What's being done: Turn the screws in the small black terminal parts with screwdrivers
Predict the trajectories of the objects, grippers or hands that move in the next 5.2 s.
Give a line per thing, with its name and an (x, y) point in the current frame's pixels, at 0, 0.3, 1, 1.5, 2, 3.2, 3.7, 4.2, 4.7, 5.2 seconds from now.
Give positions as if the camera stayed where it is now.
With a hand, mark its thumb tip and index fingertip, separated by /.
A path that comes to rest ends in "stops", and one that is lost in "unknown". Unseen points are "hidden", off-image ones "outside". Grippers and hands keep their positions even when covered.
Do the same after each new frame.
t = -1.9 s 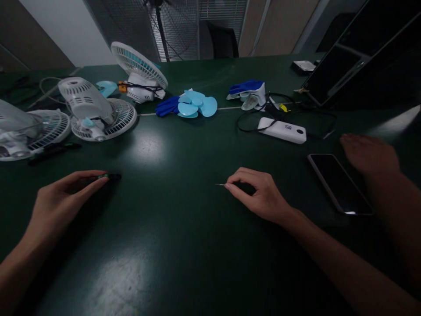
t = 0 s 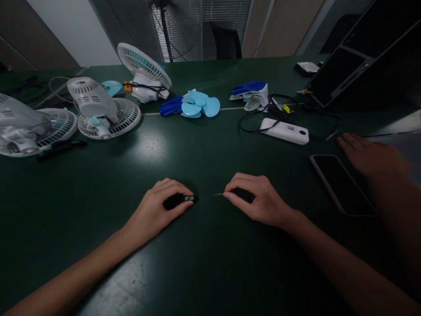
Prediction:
small black-handled screwdriver: (236, 194) (237, 198) (236, 199) (236, 199) (237, 199) (232, 203) (232, 201) (238, 189) (263, 163) (264, 162)
small black terminal part: (190, 199) (214, 202) (213, 202) (213, 202) (211, 201) (211, 201) (210, 201) (206, 200) hidden hidden
tiny green terminal insert: (189, 198) (213, 201) (212, 200) (212, 201) (210, 199) (211, 199) (210, 199) (204, 199) (241, 181) hidden
left hand: (190, 203)/(192, 196) (215, 206)/(217, 200) (215, 207)/(215, 201) (214, 207)/(215, 201) (213, 205)/(214, 199) (212, 205)/(213, 199) (214, 207)/(213, 201) (213, 209)/(215, 199) (215, 209)/(217, 186) (231, 214)/(241, 187)
right hand: (228, 196)/(225, 194) (228, 200)/(226, 199) (228, 200)/(227, 201) (228, 200)/(228, 201) (228, 201)/(227, 202) (224, 202)/(221, 201) (221, 201)/(218, 201) (230, 190)/(227, 189) (252, 160)/(247, 161) (255, 158)/(248, 159)

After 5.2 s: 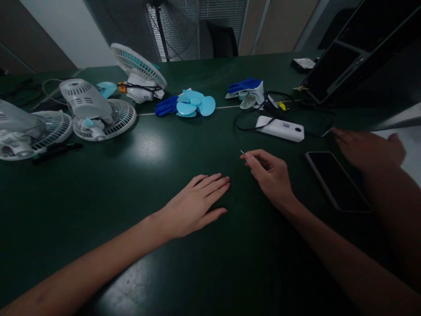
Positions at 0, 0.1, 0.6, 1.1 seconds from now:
left hand: (224, 213)/(234, 185) (194, 214)/(207, 187) (117, 196)/(127, 176) (119, 186)/(120, 180)

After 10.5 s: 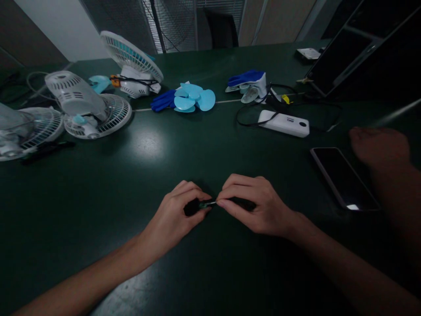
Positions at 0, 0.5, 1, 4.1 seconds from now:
small black-handled screwdriver: (233, 202) (239, 189) stops
small black terminal part: (206, 205) (208, 206) (122, 182) (111, 176)
tiny green terminal insert: (204, 205) hidden hidden (102, 175)
left hand: (209, 208)/(213, 204) (204, 211)/(212, 204) (118, 188)/(122, 178) (105, 183)/(99, 174)
right hand: (223, 203)/(219, 203) (230, 191)/(226, 190) stops

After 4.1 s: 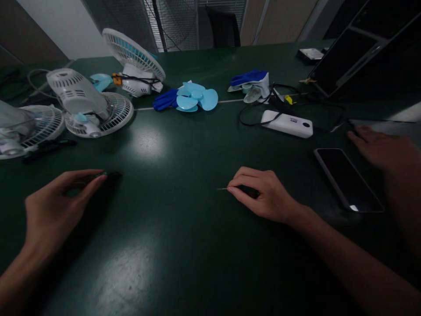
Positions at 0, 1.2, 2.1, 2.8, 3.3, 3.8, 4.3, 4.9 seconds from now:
tiny green terminal insert: (105, 174) hidden (111, 172) (106, 174) (114, 174) hidden hidden (116, 178)
left hand: (107, 182)/(101, 173) (112, 185)/(110, 175) (112, 182)/(107, 172) (111, 180)/(106, 174) (115, 183)/(114, 171) (117, 184)/(115, 174) stops

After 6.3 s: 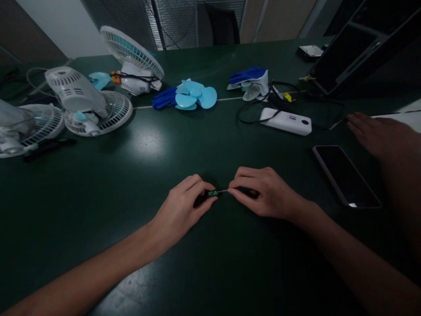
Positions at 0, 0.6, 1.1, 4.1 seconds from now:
small black terminal part: (213, 194) (210, 194) (207, 201) (113, 177)
left hand: (214, 199)/(216, 193) (214, 201)/(218, 195) (206, 208)/(209, 201) unknown

